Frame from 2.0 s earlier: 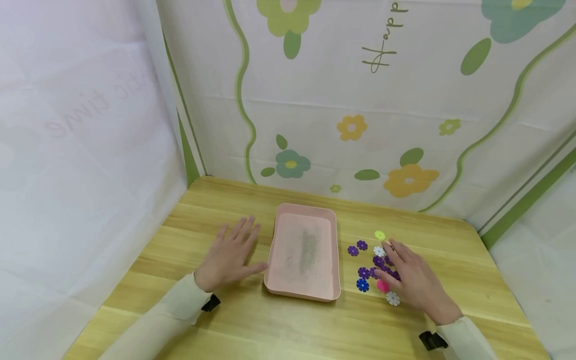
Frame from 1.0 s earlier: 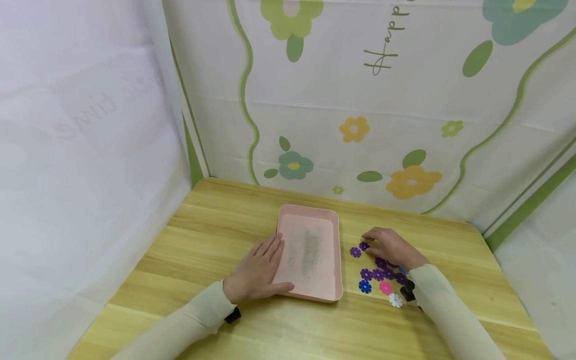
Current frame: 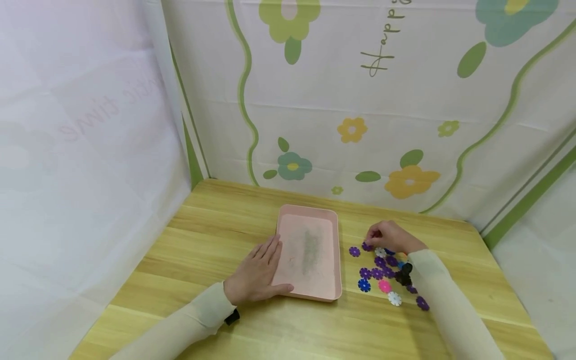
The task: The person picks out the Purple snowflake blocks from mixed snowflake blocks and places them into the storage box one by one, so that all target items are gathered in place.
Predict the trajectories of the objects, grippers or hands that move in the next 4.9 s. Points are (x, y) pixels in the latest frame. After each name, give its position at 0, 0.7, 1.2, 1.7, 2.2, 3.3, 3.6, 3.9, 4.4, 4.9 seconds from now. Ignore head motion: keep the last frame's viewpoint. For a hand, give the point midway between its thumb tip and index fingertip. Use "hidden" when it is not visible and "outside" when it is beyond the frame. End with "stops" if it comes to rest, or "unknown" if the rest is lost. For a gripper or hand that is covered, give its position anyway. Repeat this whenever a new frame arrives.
purple snowflake block: (368, 246) (341, 229) (307, 221) (289, 220) stops
right hand: (369, 245) (347, 229) (314, 221) (294, 220) (294, 220) (359, 243) (359, 251) (356, 254) (355, 256) (361, 247)

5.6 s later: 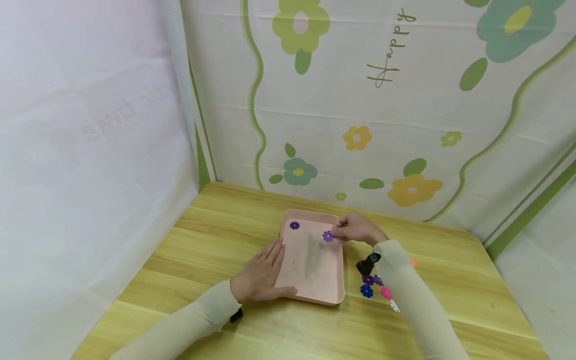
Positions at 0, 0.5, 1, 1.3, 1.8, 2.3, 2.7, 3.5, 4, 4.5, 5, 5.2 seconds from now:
purple snowflake block: (328, 236) (299, 233) (294, 236) stops
purple snowflake block: (368, 280) (368, 280) (368, 280) (368, 280) (368, 280) (368, 280) (368, 280) (367, 277) (367, 272) (347, 248) (308, 246) (296, 248)
right hand: (334, 236) (304, 233) (298, 236) (297, 236) (315, 235) (355, 257) (367, 277) (366, 281) (368, 273) (350, 247) (311, 244) (299, 246)

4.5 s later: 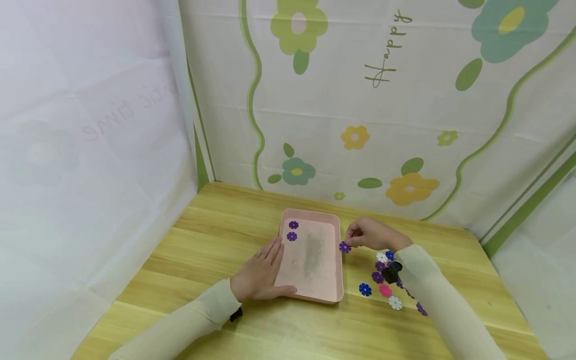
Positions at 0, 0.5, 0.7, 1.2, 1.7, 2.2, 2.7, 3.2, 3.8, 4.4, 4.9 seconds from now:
purple snowflake block: (346, 247) (307, 245) (295, 247) (291, 249) stops
purple snowflake block: (392, 266) (392, 266) (392, 266) (392, 266) (392, 266) (392, 266) (392, 266) (393, 265) (391, 263) (355, 259) (311, 259)
right hand: (349, 245) (309, 243) (298, 245) (292, 247) (305, 242) (363, 249) (399, 268) (395, 272) (396, 265) (360, 258) (315, 258)

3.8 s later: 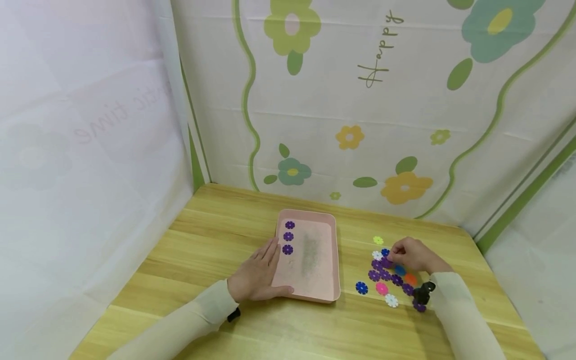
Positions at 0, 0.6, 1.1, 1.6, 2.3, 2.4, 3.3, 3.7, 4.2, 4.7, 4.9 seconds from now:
purple snowflake block: (386, 261) (351, 257) (307, 258) (288, 262) stops
purple snowflake block: (376, 265) (376, 265) (376, 265) (376, 265) (376, 265) (376, 265) (376, 265) (376, 264) (376, 263) (371, 261) (362, 258)
right hand: (392, 263) (356, 257) (311, 257) (290, 261) (297, 259) (304, 257) (380, 264) (381, 273) (379, 270) (375, 262) (367, 258)

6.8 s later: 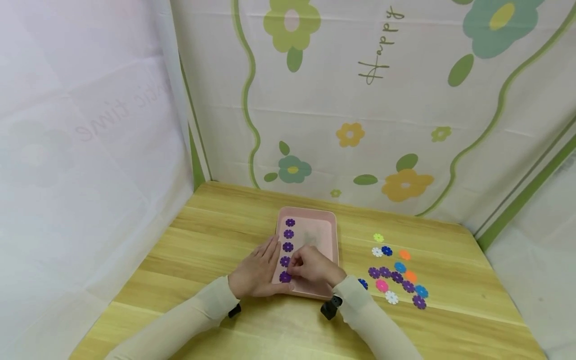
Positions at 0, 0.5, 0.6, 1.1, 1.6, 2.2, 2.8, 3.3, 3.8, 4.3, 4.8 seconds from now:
purple snowflake block: (374, 272) (374, 272) (374, 272) (374, 272) (374, 272) (372, 273) (354, 245) (326, 225) (319, 224) stops
right hand: (289, 275) (297, 271) (304, 269) (355, 270) (376, 274) (371, 275) (358, 246) (330, 225) (322, 222) (322, 223) (327, 219)

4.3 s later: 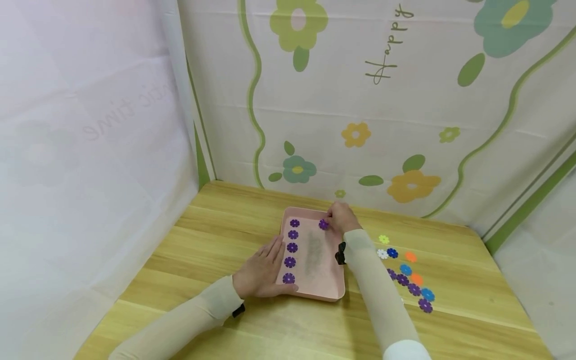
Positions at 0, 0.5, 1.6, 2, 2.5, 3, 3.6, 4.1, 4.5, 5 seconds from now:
purple snowflake block: (392, 274) (392, 274) (392, 274) (389, 272) (384, 270) (361, 247) (329, 230) (324, 235) stops
right hand: (327, 224) (332, 220) (392, 276) (390, 277) (386, 271) (365, 246) (333, 229) (325, 233) (324, 233) (358, 233)

